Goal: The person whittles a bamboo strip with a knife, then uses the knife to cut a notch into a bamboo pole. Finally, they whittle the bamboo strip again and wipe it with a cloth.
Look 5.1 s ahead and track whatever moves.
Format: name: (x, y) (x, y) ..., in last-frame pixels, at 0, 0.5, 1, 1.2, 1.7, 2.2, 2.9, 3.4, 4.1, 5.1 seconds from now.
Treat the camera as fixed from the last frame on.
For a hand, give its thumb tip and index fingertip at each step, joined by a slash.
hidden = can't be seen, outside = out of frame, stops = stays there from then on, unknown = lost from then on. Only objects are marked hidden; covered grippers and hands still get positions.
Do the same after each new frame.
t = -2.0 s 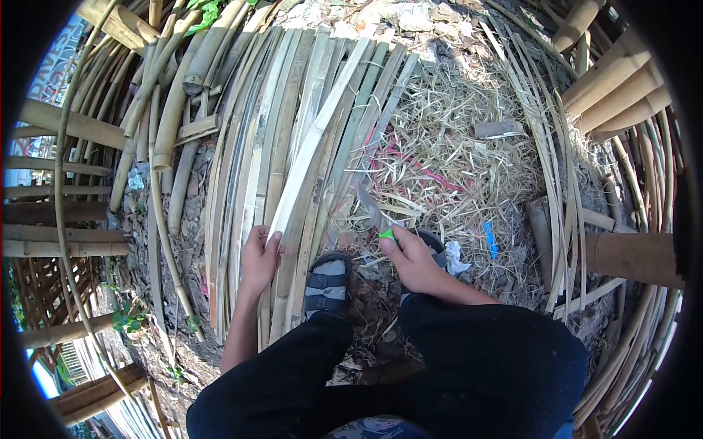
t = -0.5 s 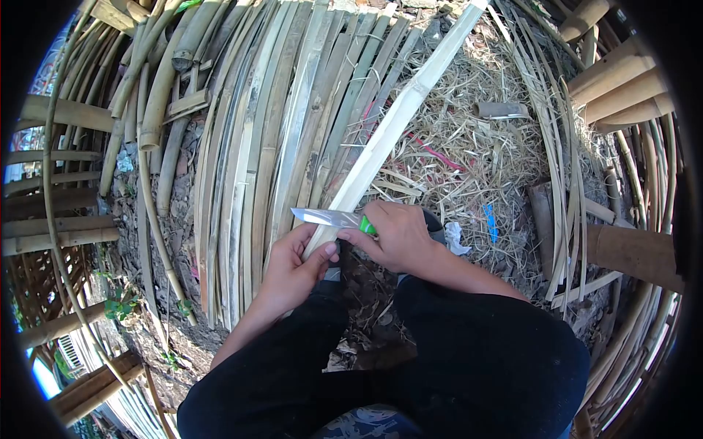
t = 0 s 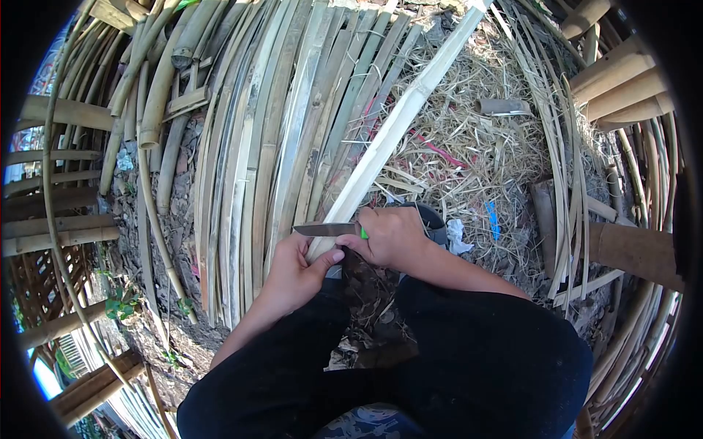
green-handled knife: (349, 230) (381, 193) (362, 223) (366, 223) (374, 219) (450, 143) (362, 221) (400, 176) (375, 201) (397, 193)
pale white bamboo strip: (395, 124) (385, 128) (391, 128) (394, 129) (397, 128) (384, 142) (401, 127) (394, 125) (403, 121) (420, 119)
left hand: (340, 252)/(340, 241) (334, 256)/(330, 237) (333, 249)/(335, 239) (334, 249)/(335, 237) (336, 250)/(336, 238) (326, 263)/(327, 257) (329, 250)/(330, 258) (325, 252)/(325, 263) (326, 252)/(327, 265) (330, 255)/(330, 267)
right hand: (339, 240)/(371, 229) (368, 204)/(402, 202) (350, 236)/(387, 224) (354, 236)/(393, 223) (364, 231)/(404, 218) (434, 149)/(460, 168) (361, 232)/(384, 223) (399, 185)/(417, 189) (377, 214)/(401, 209) (402, 195)/(423, 193)

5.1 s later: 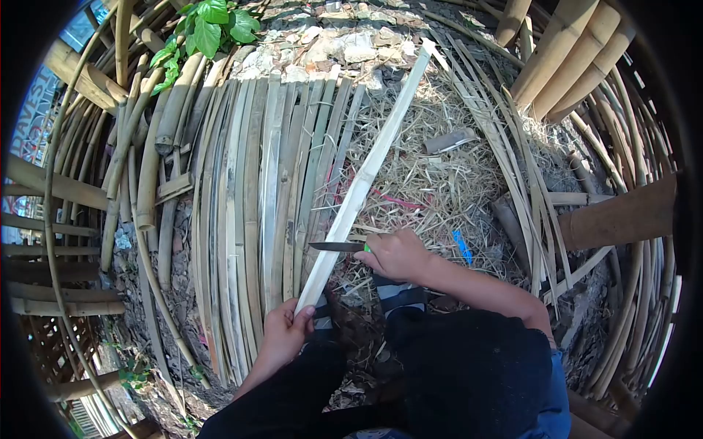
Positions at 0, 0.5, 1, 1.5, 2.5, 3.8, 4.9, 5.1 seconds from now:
green-handled knife: (357, 247) (369, 231) (391, 214) (364, 199) (448, 130) (208, 200) (151, 282) (153, 271)
pale white bamboo strip: (364, 181) (359, 188) (363, 195) (334, 173) (101, 320) (84, 190) (68, 231) (69, 228)
left hand: (311, 307)/(313, 317) (309, 309)/(309, 318) (313, 312)/(312, 321) (289, 305)/(290, 312) (172, 422)/(180, 419) (34, 311)/(53, 300) (43, 297)/(48, 304) (46, 301)/(51, 311)
right hand: (359, 248)/(380, 242) (367, 239)/(387, 231) (389, 220)/(407, 212) (362, 207)/(383, 199) (446, 137)/(479, 149) (236, 188)/(237, 186) (173, 239)/(145, 286) (177, 236)/(150, 270)

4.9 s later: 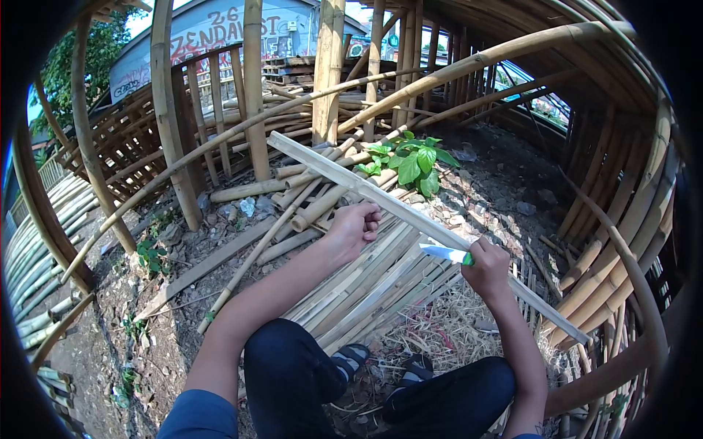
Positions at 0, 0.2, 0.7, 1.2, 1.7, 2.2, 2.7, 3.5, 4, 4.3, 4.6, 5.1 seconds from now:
green-handled knife: (461, 257) (461, 256) (508, 250) (507, 267) (527, 347) (498, 339) (427, 357) (416, 366) stops
pale white bamboo strip: (426, 224) (425, 223) (506, 256) (507, 274) (526, 339) (506, 315) stops
tan bamboo strip: hidden hidden hidden hidden hidden hidden (384, 305) (386, 296) (371, 294) (374, 286) (365, 294) (336, 296)
left hand: (374, 205)/(375, 210) (384, 211)/(385, 216) (405, 289)/(389, 294) (413, 292)/(393, 295) (394, 289)/(376, 293) (353, 325)/(345, 320) (349, 338)/(346, 331) (349, 334)/(346, 328) (346, 309)/(342, 313) (353, 305)/(352, 313) (355, 292)/(356, 308) (380, 297)/(372, 289)
right hand: (471, 256)/(474, 256) (470, 257)/(473, 256) (503, 261)/(508, 260) (500, 276)/(507, 278) (518, 352)/(528, 356) (492, 335)/(499, 344) (424, 359)/(431, 354) (415, 369)/(421, 365) stops

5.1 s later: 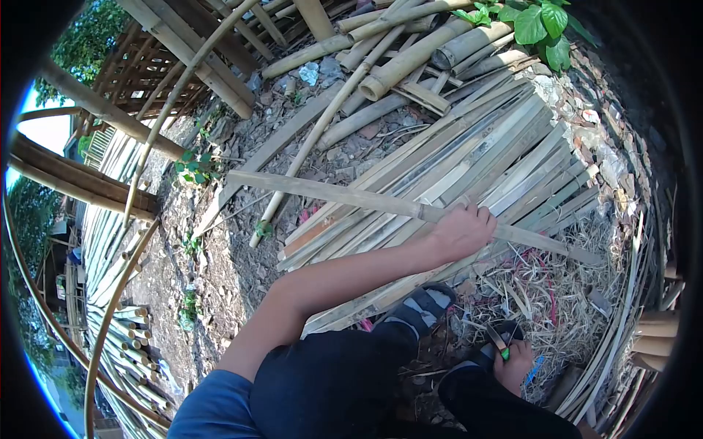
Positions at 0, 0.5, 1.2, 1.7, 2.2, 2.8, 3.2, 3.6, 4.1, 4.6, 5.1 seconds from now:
green-handled knife: (502, 348) (503, 349) (502, 348) (502, 348) (503, 348) (501, 347) (509, 352) (606, 359) (610, 374) (601, 372) (600, 371)
tan bamboo strip: (423, 213) (427, 213) (431, 225) (482, 230) (530, 265) (516, 264) (523, 266) (530, 278) (509, 278) (455, 251) (447, 248)
left hand: (490, 239)/(480, 220) (491, 235)/(478, 216) (479, 231)/(454, 240) (462, 228)/(440, 241) (451, 228)/(445, 222) (455, 226)/(446, 227) (456, 223)/(446, 224) (458, 228)/(450, 229) (470, 229)/(457, 196) (488, 237)/(445, 211) (493, 242)/(429, 230)
right hand: (498, 353)/(508, 348) (499, 352)/(509, 348) (498, 352)/(509, 346) (498, 351)/(509, 348) (499, 351)/(509, 347) (497, 352)/(509, 347) (509, 352)/(519, 349) (606, 332)/(598, 346) (623, 349)/(620, 350) (615, 351)/(611, 351) (613, 351)/(612, 350)

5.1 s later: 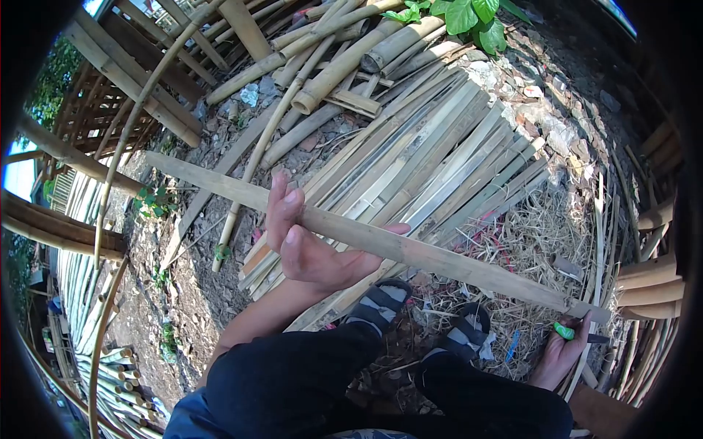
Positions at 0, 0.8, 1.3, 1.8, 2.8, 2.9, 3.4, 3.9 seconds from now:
green-handled knife: (579, 335) (578, 336) (578, 336) (568, 332) (541, 334) stops
tan bamboo strip: (384, 244) (374, 242) (378, 242) (387, 233) (466, 228) (465, 231) (480, 245) (487, 272)
crumpled white cloth: (488, 346) (488, 346) (488, 346) (488, 346) (488, 346) (488, 348) (518, 333) (531, 314)
left hand: (401, 229)/(298, 227) (399, 231)/(262, 232) (402, 234)/(285, 234) (402, 227)/(360, 208) (390, 265)/(383, 280) (392, 265)/(384, 281) (395, 272)/(389, 292) (409, 290)/(401, 307)
right hand: (589, 313)/(587, 312) (592, 315)/(588, 314) (590, 316)/(588, 314) (580, 311)/(578, 308) (517, 335)/(535, 327) (490, 348)/(503, 334) (521, 339)/(527, 338) (537, 316)/(542, 303)

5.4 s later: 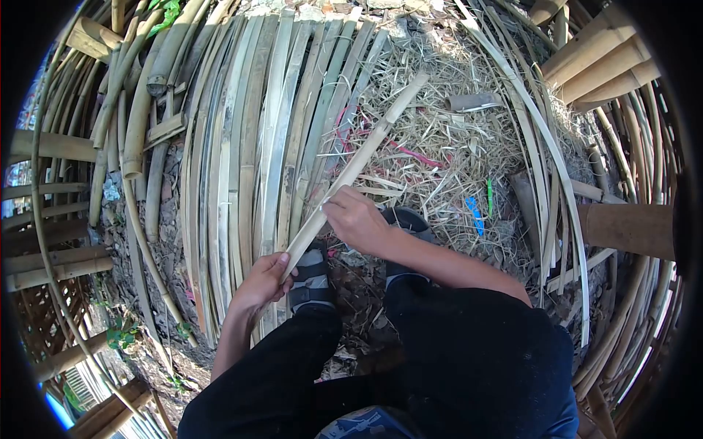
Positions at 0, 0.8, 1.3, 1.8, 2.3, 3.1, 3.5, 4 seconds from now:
tan bamboo strip: (343, 184) (341, 185) (339, 184) (342, 184) (343, 183) (335, 186) (317, 210) (314, 215)
crumpled white cloth: (325, 205) (371, 140) (343, 171) (304, 234) (357, 158) (324, 196) (393, 113) (368, 143)
left hand: (286, 252)/(295, 273) (288, 253)/(296, 273) (284, 252)/(293, 272) (284, 255)/(293, 275) (285, 256)/(294, 277) (275, 260)/(282, 280) (250, 295)/(256, 316) (248, 293)/(254, 314)
right hand: (330, 215)/(329, 211) (367, 149)/(366, 146) (346, 177)/(345, 176) (316, 248)/(310, 241) (363, 167)/(362, 165) (339, 207)/(332, 203) (392, 108)/(391, 105) (374, 144)/(373, 143)

